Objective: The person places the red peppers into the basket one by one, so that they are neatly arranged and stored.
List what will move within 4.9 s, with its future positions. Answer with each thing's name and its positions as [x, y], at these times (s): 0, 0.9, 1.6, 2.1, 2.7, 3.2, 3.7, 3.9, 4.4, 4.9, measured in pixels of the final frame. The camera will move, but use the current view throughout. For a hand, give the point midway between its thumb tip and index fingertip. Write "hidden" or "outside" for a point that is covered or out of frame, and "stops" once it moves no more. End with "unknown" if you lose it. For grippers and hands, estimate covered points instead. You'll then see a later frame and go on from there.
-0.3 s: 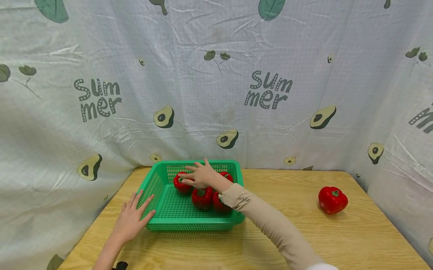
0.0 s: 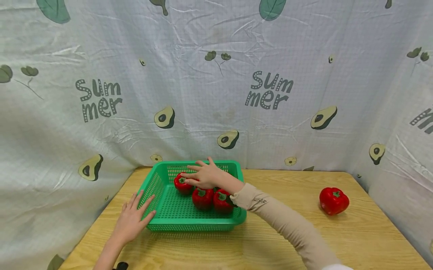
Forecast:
red bell pepper: [334, 201] [334, 201] [334, 201] [334, 201] [334, 201] [334, 199] [332, 200] [329, 202] [313, 201] [295, 200]
right hand: [181, 179] [230, 194] [275, 204] [302, 202] [325, 201] [324, 196] [323, 196] [320, 199] [305, 198] [287, 197]

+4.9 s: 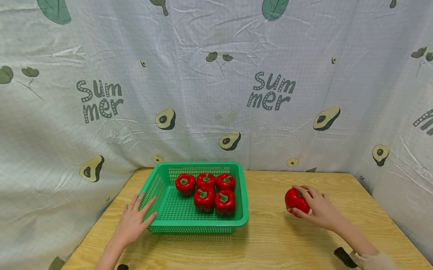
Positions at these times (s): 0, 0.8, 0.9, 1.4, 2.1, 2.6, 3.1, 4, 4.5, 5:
red bell pepper: [298, 202] [268, 198] [263, 197] [249, 193] [221, 197] [203, 198] [196, 198] [181, 197] stops
right hand: [289, 198] [259, 197] [254, 197] [239, 194] [212, 196] [194, 196] [186, 196] [171, 198] [173, 202] [175, 203]

